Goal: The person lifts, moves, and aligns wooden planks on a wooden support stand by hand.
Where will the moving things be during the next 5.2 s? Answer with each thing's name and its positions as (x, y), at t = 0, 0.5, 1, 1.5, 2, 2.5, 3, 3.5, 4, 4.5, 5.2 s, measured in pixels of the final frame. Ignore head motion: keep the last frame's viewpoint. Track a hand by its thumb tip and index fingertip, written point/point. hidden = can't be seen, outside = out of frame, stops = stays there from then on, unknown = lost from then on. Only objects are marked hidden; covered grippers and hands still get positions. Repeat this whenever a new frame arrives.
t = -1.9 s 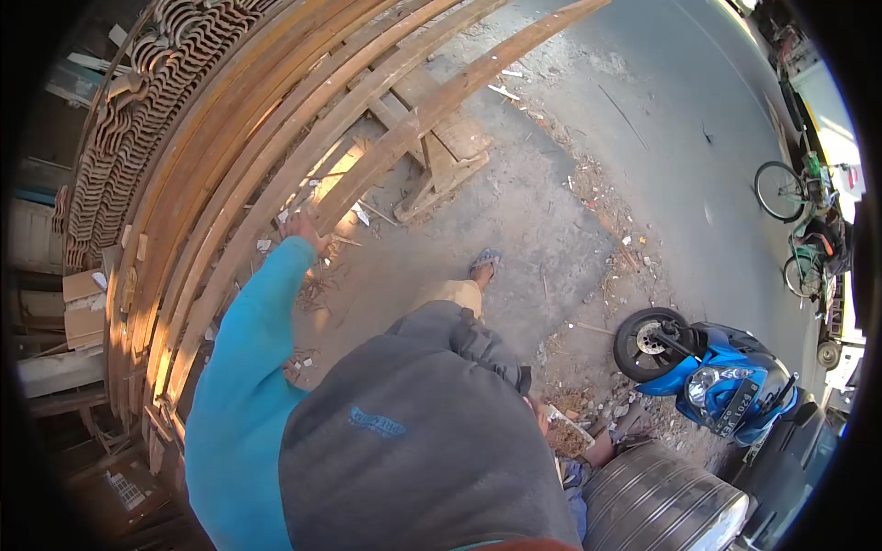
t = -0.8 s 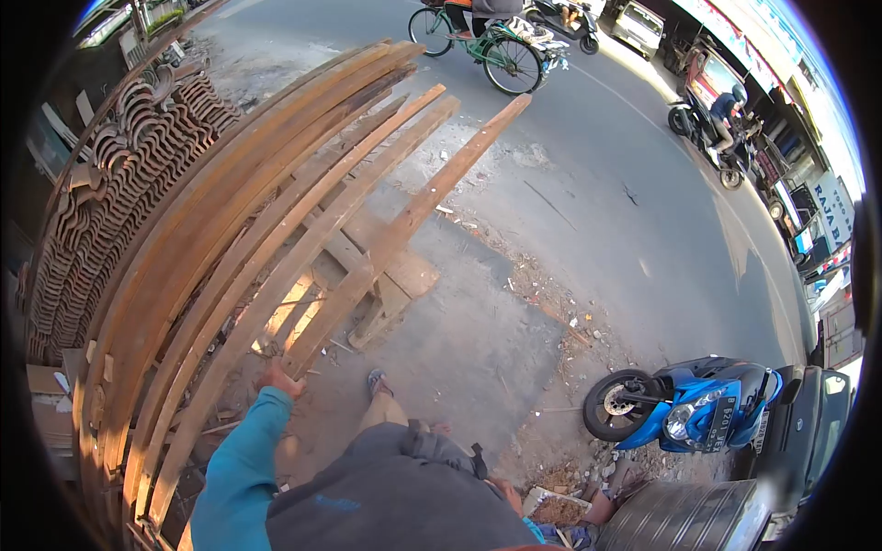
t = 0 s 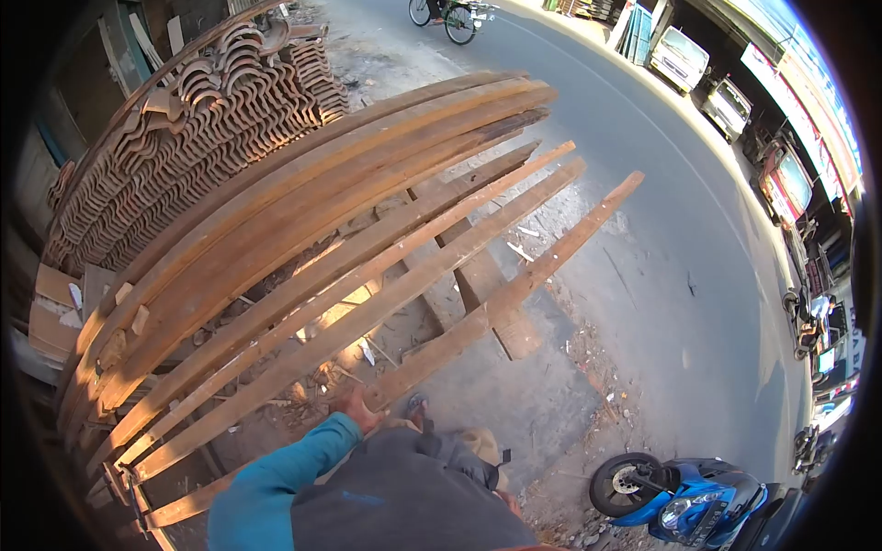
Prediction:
long reddish-brown wooden plank: (420, 365) (424, 364) (431, 362) stops
left hand: (386, 412)/(366, 391) (385, 414)/(366, 380) (398, 407)/(376, 375) (396, 409)/(376, 382) stops
right hand: (484, 502)/(484, 480) (494, 480)/(493, 458) (523, 452)/(520, 429) (528, 431)/(517, 408) (531, 434)/(519, 410) (533, 440)/(524, 417) (526, 434)/(519, 410) (527, 425)/(520, 401) stops

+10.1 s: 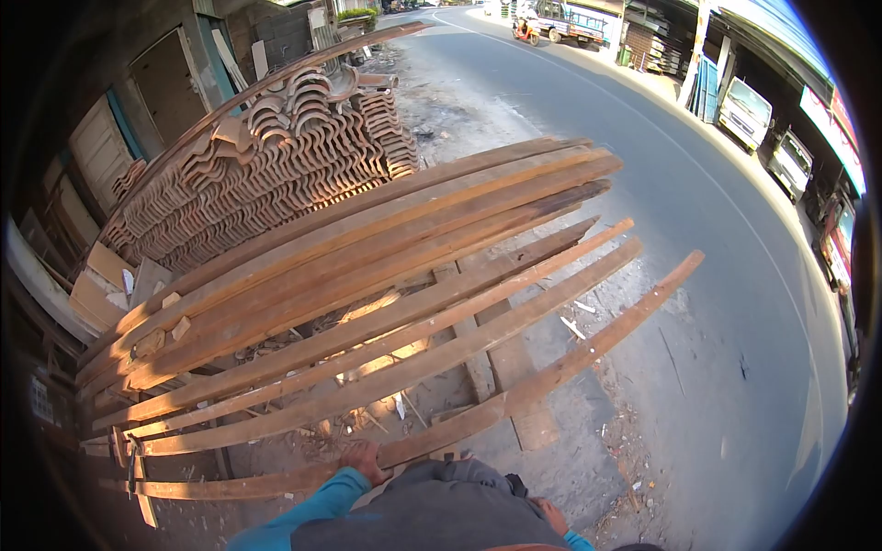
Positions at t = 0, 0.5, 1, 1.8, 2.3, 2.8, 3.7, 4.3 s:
long reddish-brown wooden plank: (445, 433) (442, 434) (444, 435) (442, 436) (442, 435) (443, 434) (445, 434) (431, 445)
left hand: (392, 471)/(375, 452) (392, 471)/(376, 452) (392, 472)/(377, 449) (395, 470)/(378, 453) (396, 471)/(378, 450) (397, 472)/(378, 450) (395, 473)/(379, 452) (452, 479)/(451, 469)

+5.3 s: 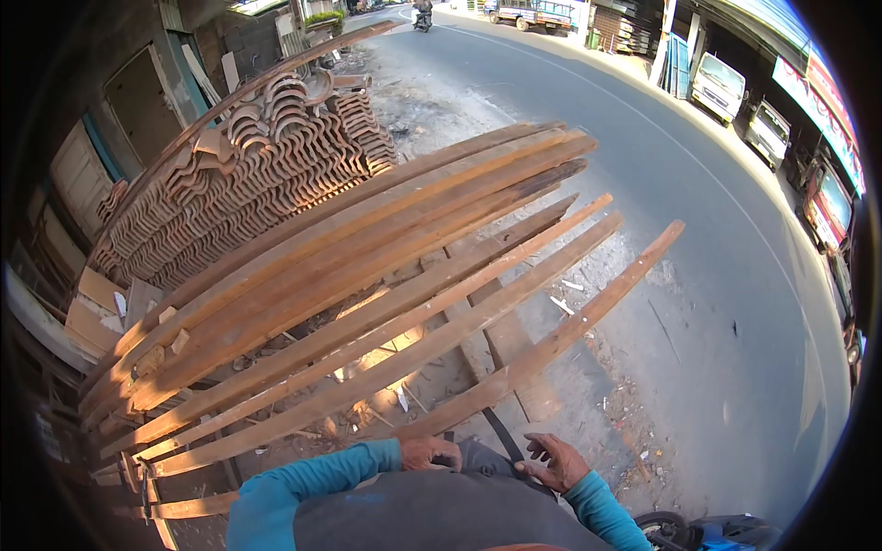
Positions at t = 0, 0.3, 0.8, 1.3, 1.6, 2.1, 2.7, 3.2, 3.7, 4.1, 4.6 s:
long reddish-brown wooden plank: (448, 415) (448, 415) (448, 415) (448, 415) (448, 415) (448, 415) (448, 415) (448, 415) (441, 432) (453, 418) (467, 412)
left hand: (449, 476)/(458, 473) (424, 485)/(433, 483) (425, 452)/(432, 449) (383, 361)/(392, 359) (385, 385)/(393, 381) (349, 396)/(359, 404) (412, 431)/(411, 425) (394, 467)/(395, 453) (373, 439)/(368, 424) (386, 438)/(374, 429) (378, 427)/(370, 429)
right hand: (520, 467)/(531, 436) (478, 486)/(474, 477) (472, 507)/(483, 492) (440, 497)/(441, 477) (475, 435)/(472, 426) (483, 421)/(488, 417) (509, 450)/(512, 448) (529, 466)/(536, 472) (506, 446)/(531, 436) (474, 423)/(515, 391) (466, 400)/(488, 371)

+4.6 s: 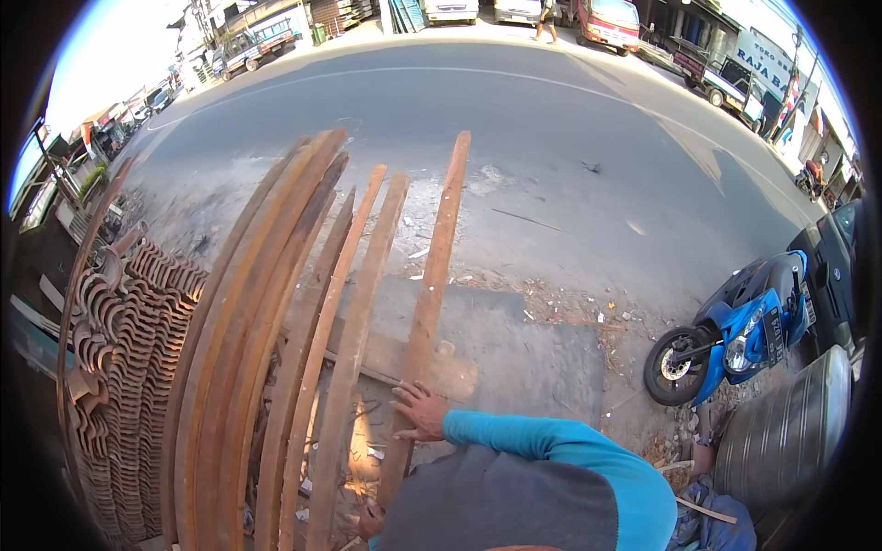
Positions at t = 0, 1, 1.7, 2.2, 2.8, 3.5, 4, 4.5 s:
long reddish-brown wooden plank: (400, 448) (382, 428) (377, 429) (369, 429) (366, 432) (336, 502) (335, 433) (331, 422)
right hand: (397, 435)/(391, 398) (385, 419)/(396, 403) (385, 420)/(394, 404) (384, 420)/(393, 403) (385, 420)/(393, 403) (382, 421)/(389, 407) (387, 416)/(393, 402) (375, 412)/(388, 399)

